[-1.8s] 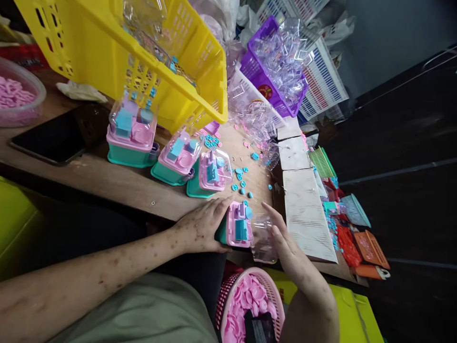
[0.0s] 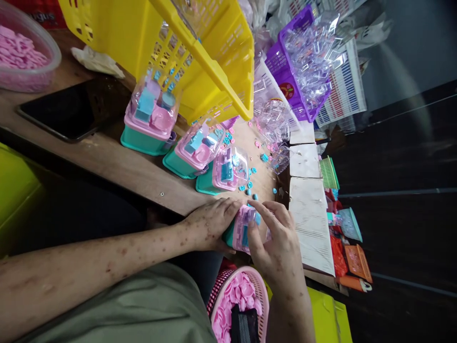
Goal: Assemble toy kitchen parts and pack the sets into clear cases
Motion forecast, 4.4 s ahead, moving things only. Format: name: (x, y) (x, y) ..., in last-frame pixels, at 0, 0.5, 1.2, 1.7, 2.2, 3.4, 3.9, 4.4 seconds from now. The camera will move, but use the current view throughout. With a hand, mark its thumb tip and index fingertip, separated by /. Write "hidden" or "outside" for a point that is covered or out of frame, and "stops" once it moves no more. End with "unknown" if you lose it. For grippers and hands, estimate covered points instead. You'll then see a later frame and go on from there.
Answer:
clear plastic lid: (253, 229) (252, 225) (249, 227) (253, 227) (254, 225) hidden hidden (276, 243)
pink and teal toy kitchen base: (241, 230) (241, 227) (241, 228) (244, 228) (245, 227) hidden hidden (255, 242)
pink toy kitchen top with clear cover: (152, 107) (152, 107) (152, 107) (152, 107) (152, 107) (156, 128) (104, 201) (157, 198)
teal toy case tub: (144, 140) (144, 140) (144, 140) (144, 140) (144, 140) (148, 164) (127, 257) (127, 257)
left hand: (233, 251)/(246, 206) (234, 249)/(246, 207) (234, 251)/(247, 205) (238, 250)/(250, 205) (240, 252)/(250, 203) (167, 142)/(142, 90) (108, 223)/(64, 188) (153, 238)/(143, 186)
right hand: (253, 219)/(247, 202) (253, 212)/(241, 203) (257, 213)/(250, 197) (262, 192)/(248, 183) (259, 191)/(250, 184) unknown

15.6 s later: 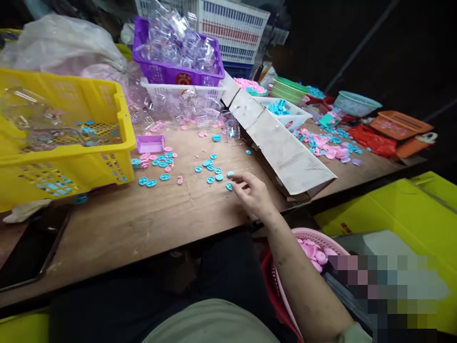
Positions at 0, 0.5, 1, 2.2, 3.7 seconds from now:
small blue toy disc: hidden hidden (178, 197) (188, 203) (175, 203)
small blue toy disc: hidden hidden (211, 157) (219, 164) (173, 198)
right hand: (232, 186)/(227, 180) (204, 166)/(201, 166) (171, 197)/(175, 177) (214, 164)/(216, 162) (173, 200)/(181, 200)

